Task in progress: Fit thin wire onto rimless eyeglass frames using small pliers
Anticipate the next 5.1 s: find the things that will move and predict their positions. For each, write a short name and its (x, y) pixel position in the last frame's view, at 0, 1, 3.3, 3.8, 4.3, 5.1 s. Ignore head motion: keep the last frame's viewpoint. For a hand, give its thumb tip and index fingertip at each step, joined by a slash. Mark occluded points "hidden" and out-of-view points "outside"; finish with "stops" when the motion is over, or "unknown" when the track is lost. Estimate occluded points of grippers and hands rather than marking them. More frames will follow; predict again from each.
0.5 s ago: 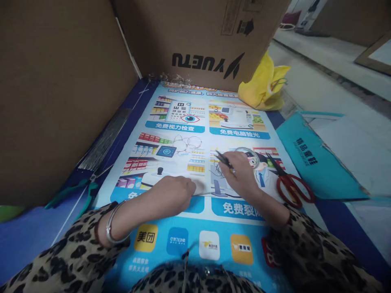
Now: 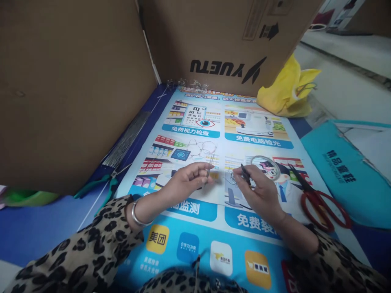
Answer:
small black-tipped pliers: (246, 175) (244, 175) (239, 155) (235, 158) (233, 157) (209, 157)
thin bent metal wire: (211, 165) (219, 177) (220, 175) (218, 176) (218, 174) (197, 165)
left hand: (209, 179)/(212, 170) (206, 188)/(211, 189) (156, 161)/(153, 160) (155, 160)/(154, 159) (156, 153)/(157, 155) (193, 172)/(198, 172)
right hand: (237, 176)/(235, 173) (233, 180)/(230, 175) (227, 162)/(226, 163) (224, 163)/(225, 165) (222, 164)/(223, 165) (200, 162)/(200, 164)

